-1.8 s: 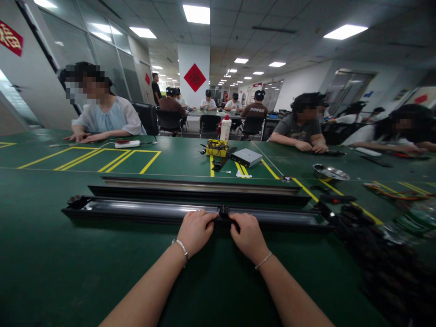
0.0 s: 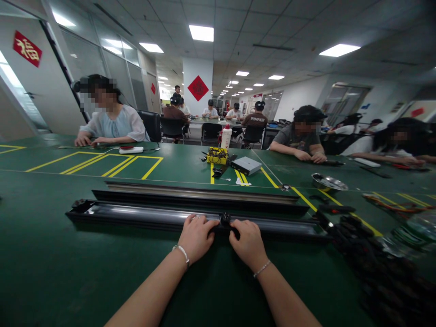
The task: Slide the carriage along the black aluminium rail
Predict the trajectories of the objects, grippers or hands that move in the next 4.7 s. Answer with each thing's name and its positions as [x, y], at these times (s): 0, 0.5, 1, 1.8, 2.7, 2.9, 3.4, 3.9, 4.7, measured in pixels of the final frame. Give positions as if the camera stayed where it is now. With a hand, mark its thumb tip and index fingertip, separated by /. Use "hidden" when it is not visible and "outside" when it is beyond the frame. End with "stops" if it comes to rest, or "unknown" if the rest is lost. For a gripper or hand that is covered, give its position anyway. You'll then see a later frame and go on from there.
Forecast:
left hand: [212, 234]/[219, 224] [216, 231]/[219, 228] [215, 231]/[219, 227] [215, 230]/[221, 225] [216, 230]/[222, 225] [216, 230]/[222, 224] [217, 230]/[223, 225] [220, 231]/[225, 224] [226, 242]/[228, 227]
right hand: [234, 233]/[231, 230] [234, 232]/[231, 228] [234, 232]/[231, 229] [235, 231]/[233, 229] [235, 231]/[234, 229] [235, 231]/[235, 229] [238, 231]/[236, 229] [245, 229]/[238, 228] [251, 240]/[238, 226]

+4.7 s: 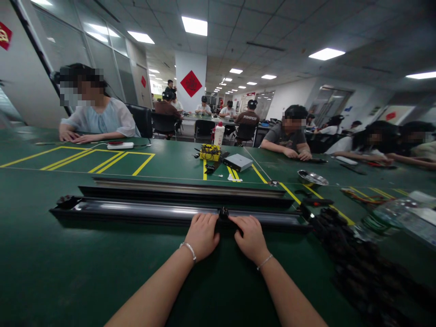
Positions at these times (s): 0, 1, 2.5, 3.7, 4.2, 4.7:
small black carriage: [223, 213] [225, 213] [231, 214] stops
left hand: [217, 233]/[220, 219] [219, 232]/[220, 220] [218, 232]/[225, 217] [227, 231]/[227, 224] stops
right hand: [241, 231]/[229, 218] [238, 227]/[230, 219] [240, 226]/[236, 221] stops

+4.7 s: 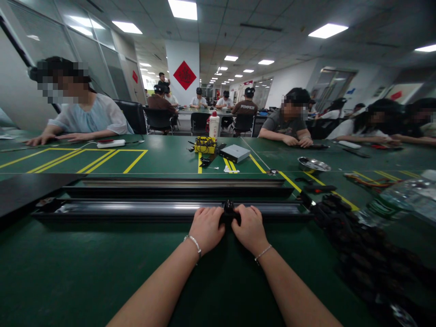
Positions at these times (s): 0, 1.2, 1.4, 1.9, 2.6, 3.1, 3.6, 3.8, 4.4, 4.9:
small black carriage: [228, 208] [232, 208] [232, 208] [233, 208] [232, 208] [235, 208] [235, 207] [236, 207] stops
left hand: [222, 223]/[223, 218] [222, 224]/[226, 214] [222, 224]/[227, 213] [223, 225]/[227, 212] [223, 228]/[226, 211] [224, 228]/[228, 213] stops
right hand: [236, 219]/[234, 215] [242, 218]/[238, 215] [242, 218]/[238, 215] [243, 218]/[239, 215] [244, 218]/[238, 214] [246, 217]/[240, 215] [246, 217]/[241, 214] [246, 217]/[241, 215] [248, 218]/[243, 215] [247, 217]/[243, 202]

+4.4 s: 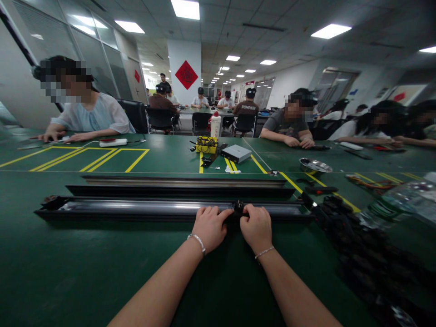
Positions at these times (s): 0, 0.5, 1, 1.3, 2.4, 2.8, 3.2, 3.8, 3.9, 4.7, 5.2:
left hand: [225, 225]/[232, 212] [224, 226]/[232, 211] [225, 226]/[232, 211] [225, 225]/[233, 211] [227, 230]/[234, 210] [231, 228]/[234, 212] [235, 229]/[238, 213] [235, 225]/[240, 213] [235, 225]/[240, 213] [238, 219]/[241, 213] [236, 217]/[241, 213]
right hand: [249, 218]/[244, 215] [248, 217]/[244, 203] [246, 215]/[244, 202] [251, 215]/[244, 215] [251, 214]/[245, 215] [254, 215]/[247, 216] [255, 221]/[246, 215] [256, 217]/[249, 215] stops

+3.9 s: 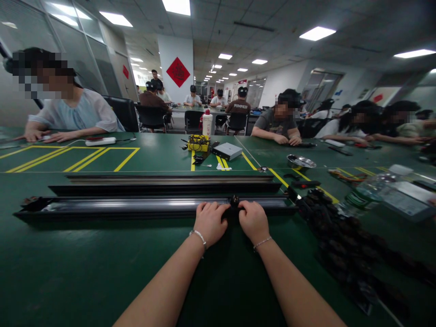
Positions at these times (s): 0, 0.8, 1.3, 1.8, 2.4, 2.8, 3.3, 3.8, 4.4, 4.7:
small black carriage: [234, 201] [235, 202] [235, 202] [236, 202] [239, 202] [239, 202] [240, 202] stops
right hand: [245, 210]/[238, 209] [246, 210]/[239, 209] [246, 212]/[239, 209] [246, 211]/[240, 209] [249, 210]/[243, 209] [250, 210]/[243, 208] [251, 209]/[244, 208] stops

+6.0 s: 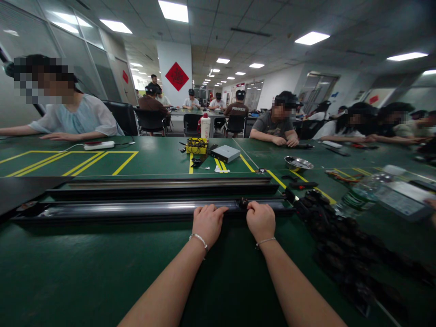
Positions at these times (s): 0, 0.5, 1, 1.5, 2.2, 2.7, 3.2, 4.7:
small black carriage: [243, 203] [244, 203] [245, 203] [246, 203] [247, 203] [248, 203] [250, 203] [253, 204]
right hand: [254, 209]/[248, 212] [255, 209]/[248, 212] [256, 209]/[249, 212] [257, 210]/[251, 212] [257, 209]/[252, 211] [258, 209]/[253, 212] [260, 209]/[254, 211] [263, 209]/[257, 210]

